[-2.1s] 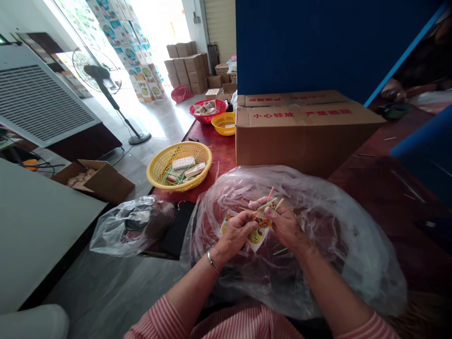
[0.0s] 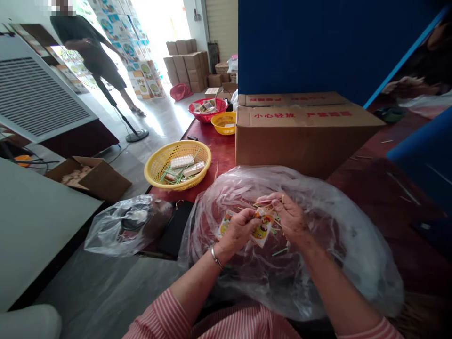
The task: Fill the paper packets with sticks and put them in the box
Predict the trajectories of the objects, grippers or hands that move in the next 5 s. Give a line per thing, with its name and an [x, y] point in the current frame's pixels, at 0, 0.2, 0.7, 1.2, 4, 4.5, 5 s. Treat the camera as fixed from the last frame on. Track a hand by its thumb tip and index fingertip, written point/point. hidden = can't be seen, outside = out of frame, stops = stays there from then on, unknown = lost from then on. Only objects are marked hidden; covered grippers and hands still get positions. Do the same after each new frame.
printed paper packet: [262, 229] [261, 227] [262, 226] [259, 226] hidden [396, 251] [396, 251]
right hand: [274, 200]/[268, 200] [281, 199]/[277, 197] [277, 200]/[273, 198] [279, 200]/[272, 203] unknown

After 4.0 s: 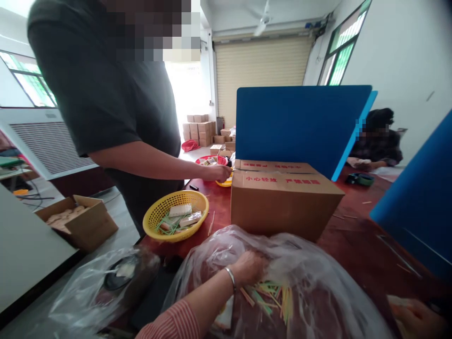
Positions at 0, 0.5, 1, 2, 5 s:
small stack of printed paper packets: [225, 314] [225, 314] [225, 314] [230, 307] [206, 272]

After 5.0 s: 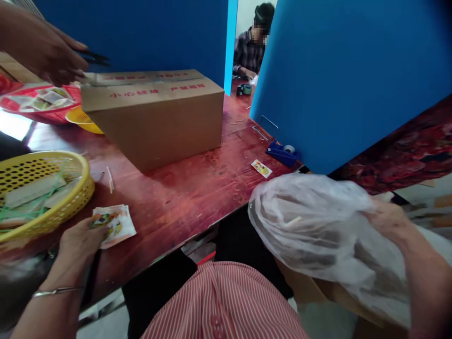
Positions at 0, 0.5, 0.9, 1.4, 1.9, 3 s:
large clear plastic bag with sticks: [332, 240] [315, 240] [302, 240] hidden hidden hidden
small black snips: [93, 58] [93, 58] [93, 58] [93, 58] [93, 58] [104, 69]
left hand: [108, 228]/[105, 227] [98, 227]/[99, 223] [104, 226]/[105, 222] [99, 225]/[102, 217] [78, 134]/[88, 138] [106, 90]/[107, 82]

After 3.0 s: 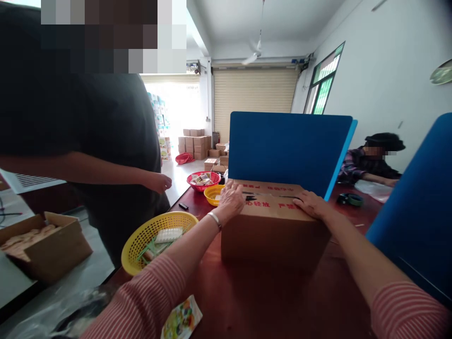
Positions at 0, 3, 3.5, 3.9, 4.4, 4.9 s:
cardboard box with red lettering: [274, 226] [272, 219] [271, 217] [272, 217] [267, 211] [267, 227]
small black snips: [250, 198] [268, 189] [263, 186] [260, 181] [254, 173] hidden
left hand: [241, 200]/[242, 194] [247, 190]/[246, 193] [247, 188]/[246, 191] [248, 190]/[247, 192] [248, 183]/[249, 186] [250, 239]/[258, 235]
right hand: [295, 199]/[294, 200] [271, 189]/[272, 194] [268, 185]/[266, 189] unknown

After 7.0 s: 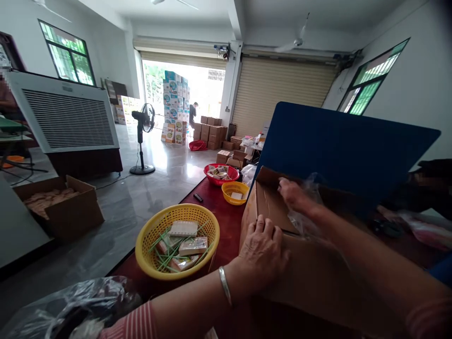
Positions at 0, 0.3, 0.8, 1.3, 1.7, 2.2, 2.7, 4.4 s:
cardboard box with red lettering: [307, 250] [299, 244] [259, 231] [271, 233] [305, 251] [317, 248] [320, 244] [337, 251]
left hand: [289, 253]/[279, 232] [289, 256]/[279, 231] [279, 249]/[285, 226] [283, 250]/[279, 227] [284, 251]/[280, 230] [283, 250]/[286, 238] [282, 224]/[278, 207] [301, 236]/[293, 222]
right hand: [279, 189]/[275, 188] [278, 171]/[277, 173] unknown

